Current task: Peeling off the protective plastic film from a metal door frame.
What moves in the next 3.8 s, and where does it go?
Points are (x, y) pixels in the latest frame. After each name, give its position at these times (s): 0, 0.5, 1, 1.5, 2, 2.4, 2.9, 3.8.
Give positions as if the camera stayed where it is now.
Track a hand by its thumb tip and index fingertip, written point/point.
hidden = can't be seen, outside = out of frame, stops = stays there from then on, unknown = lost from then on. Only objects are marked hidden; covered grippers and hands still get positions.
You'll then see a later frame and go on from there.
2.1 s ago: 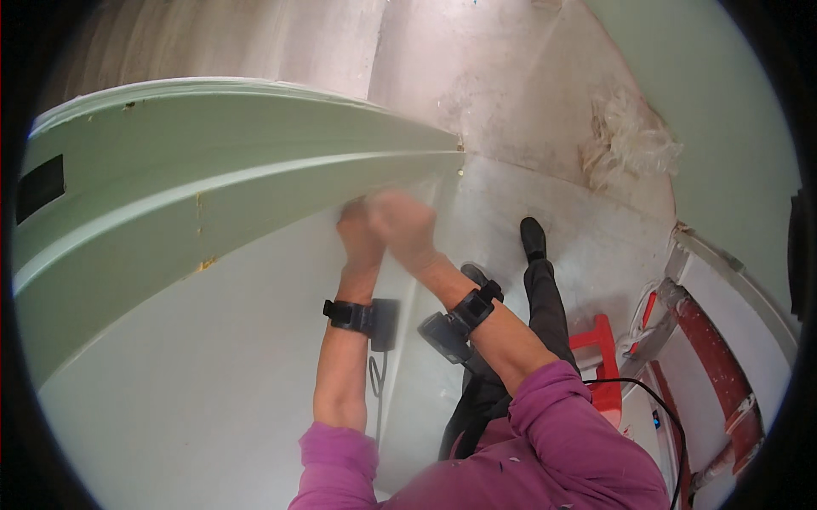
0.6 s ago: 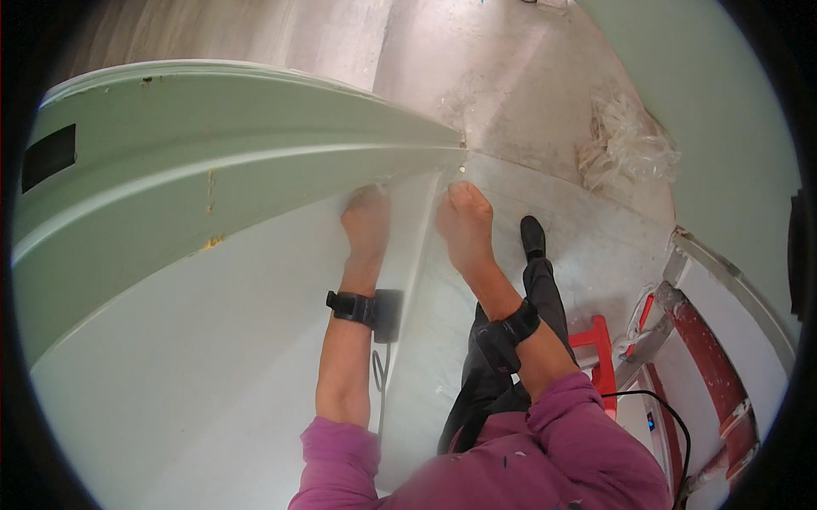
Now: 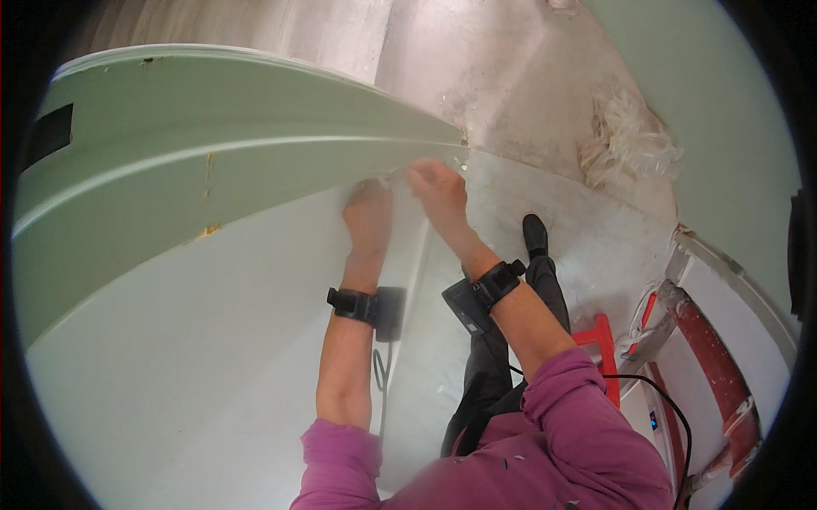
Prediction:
right hand: (413, 173)/(414, 169) (417, 168)/(421, 168) (416, 170)/(419, 162) (422, 184)/(425, 183) (421, 172)/(425, 164) (421, 169)/(424, 164) (418, 185)/(421, 181) (417, 165)/(421, 163)

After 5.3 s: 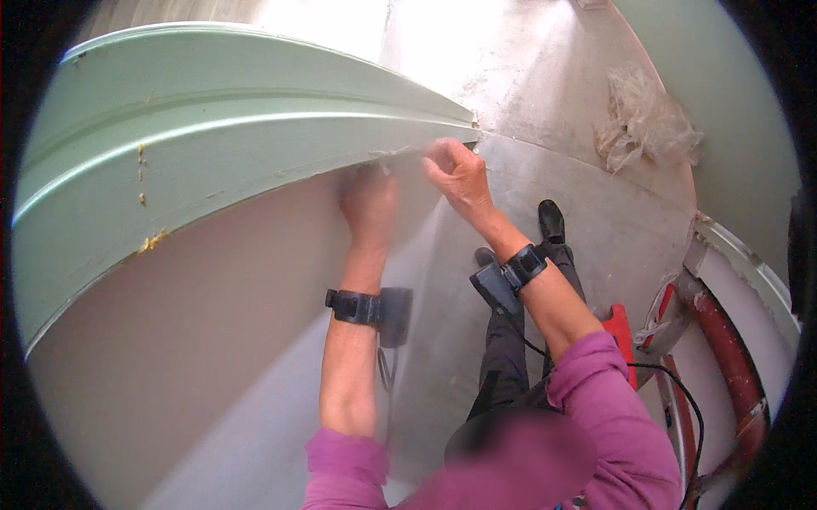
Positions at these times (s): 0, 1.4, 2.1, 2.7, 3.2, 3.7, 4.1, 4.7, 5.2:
clear protective plastic film strip: (387, 159) (386, 160) (388, 160) (388, 165) (388, 159) (402, 167) (393, 155) (376, 165) (389, 171)
left hand: (387, 170)/(379, 177) (390, 166)/(379, 177) (390, 171)/(382, 178) (400, 185)/(395, 181) (399, 175)/(396, 174) (412, 180)/(402, 175) (408, 178)/(400, 176) (375, 189)/(370, 183) (384, 174)/(369, 182)
right hand: (427, 161)/(433, 153) (424, 154)/(429, 149) (414, 159)/(420, 151) (389, 212)/(394, 214) (389, 163)/(406, 154) (394, 204)/(407, 200) (381, 168)/(391, 158) (385, 181)/(390, 181) (386, 181)/(386, 180)

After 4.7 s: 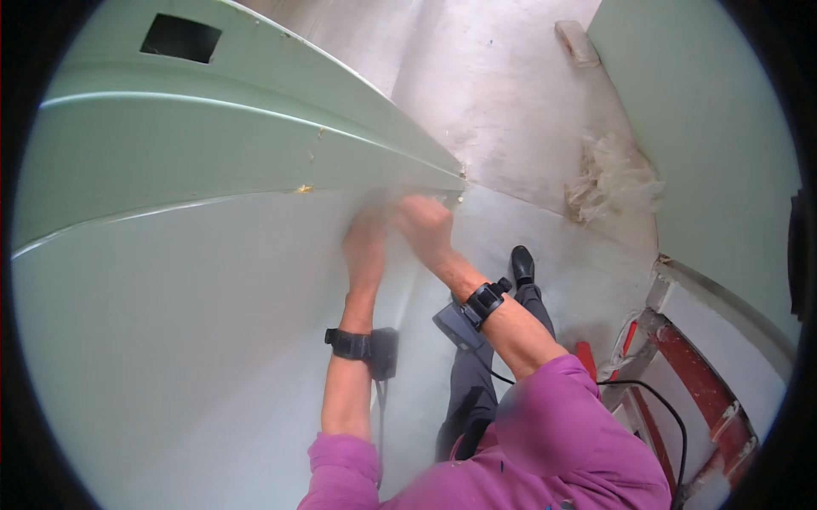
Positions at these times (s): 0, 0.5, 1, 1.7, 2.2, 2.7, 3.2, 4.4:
left hand: (386, 219)/(381, 215) (396, 208)/(382, 212) (388, 206)/(385, 215) (393, 208)/(388, 215) (395, 208)/(390, 213) (396, 207)/(391, 208) (380, 211)/(374, 199) (394, 205)/(392, 213)
right hand: (395, 213)/(399, 214) (396, 213)/(396, 213) (400, 199)/(395, 203) (395, 205)/(397, 204) (398, 193)/(393, 199) (391, 204)/(392, 203) (379, 230)/(384, 225) (406, 187)/(401, 198)

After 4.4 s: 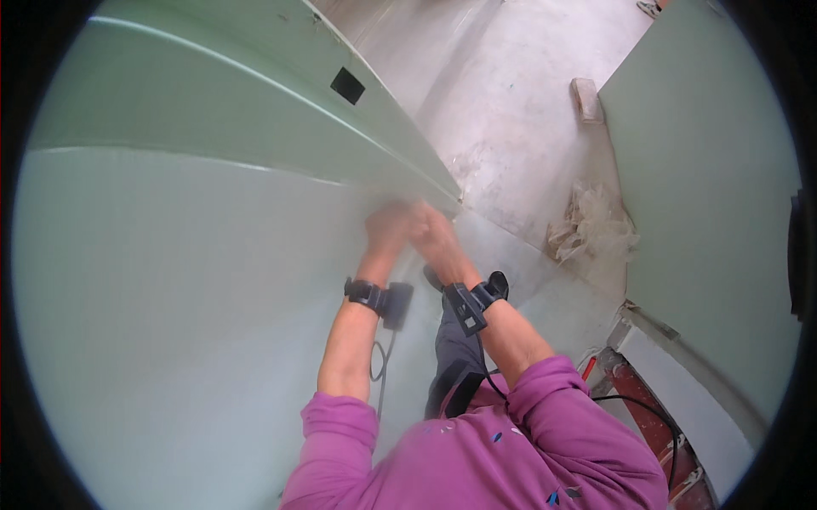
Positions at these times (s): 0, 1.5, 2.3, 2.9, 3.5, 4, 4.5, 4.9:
left hand: (412, 210)/(408, 216) (409, 211)/(404, 215) (408, 209)/(402, 214) (414, 208)/(409, 212) (415, 207)/(410, 212) (416, 209)/(410, 212) (413, 209)/(407, 214) (410, 205)/(401, 201)

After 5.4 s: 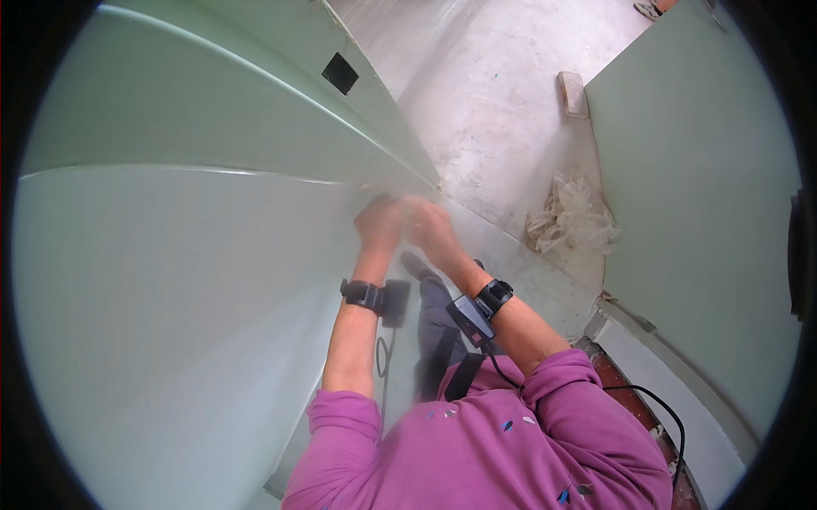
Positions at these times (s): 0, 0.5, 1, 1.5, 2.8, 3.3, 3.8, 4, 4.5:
clear protective plastic film strip: (400, 199) (390, 201) (388, 201) (387, 202) (385, 198) (409, 188) (388, 187) (387, 184) (395, 178)
left hand: (395, 203)/(390, 206) (395, 211)/(389, 211) (397, 213)/(392, 212) (402, 215)/(392, 214) (375, 200)/(389, 200) (403, 193)/(406, 195) (385, 190)/(387, 194) (381, 189)/(385, 193) (399, 187)/(396, 188)
right hand: (412, 217)/(406, 207) (397, 219)/(392, 207) (402, 209)/(402, 208) (396, 217)/(395, 211) (393, 234)/(391, 212) (497, 230)/(492, 210) (505, 187)/(498, 176) (506, 177)/(497, 167) (524, 169)/(514, 160)

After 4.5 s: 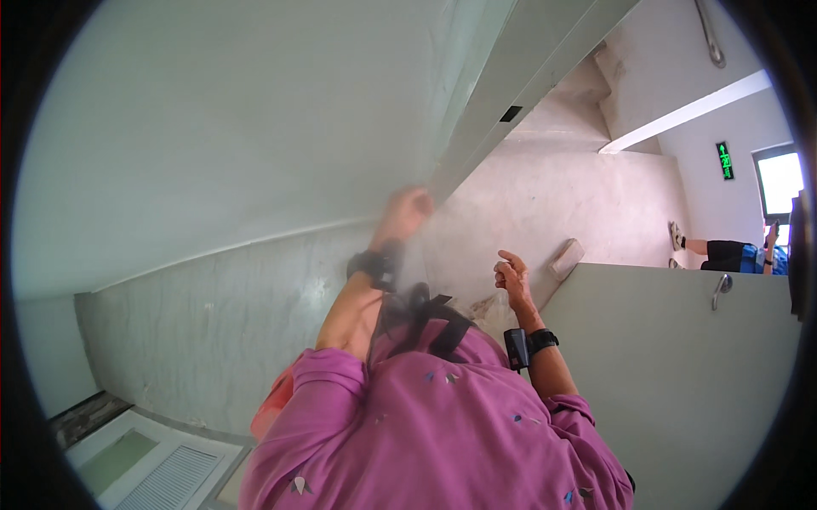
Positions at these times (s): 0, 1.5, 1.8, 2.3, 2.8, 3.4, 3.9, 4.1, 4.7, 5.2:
right hand: (503, 264)/(500, 254) (426, 200)/(435, 199) (426, 196)/(430, 198) (419, 190)/(423, 196) (436, 200)/(439, 203) (428, 194)/(430, 195) stops

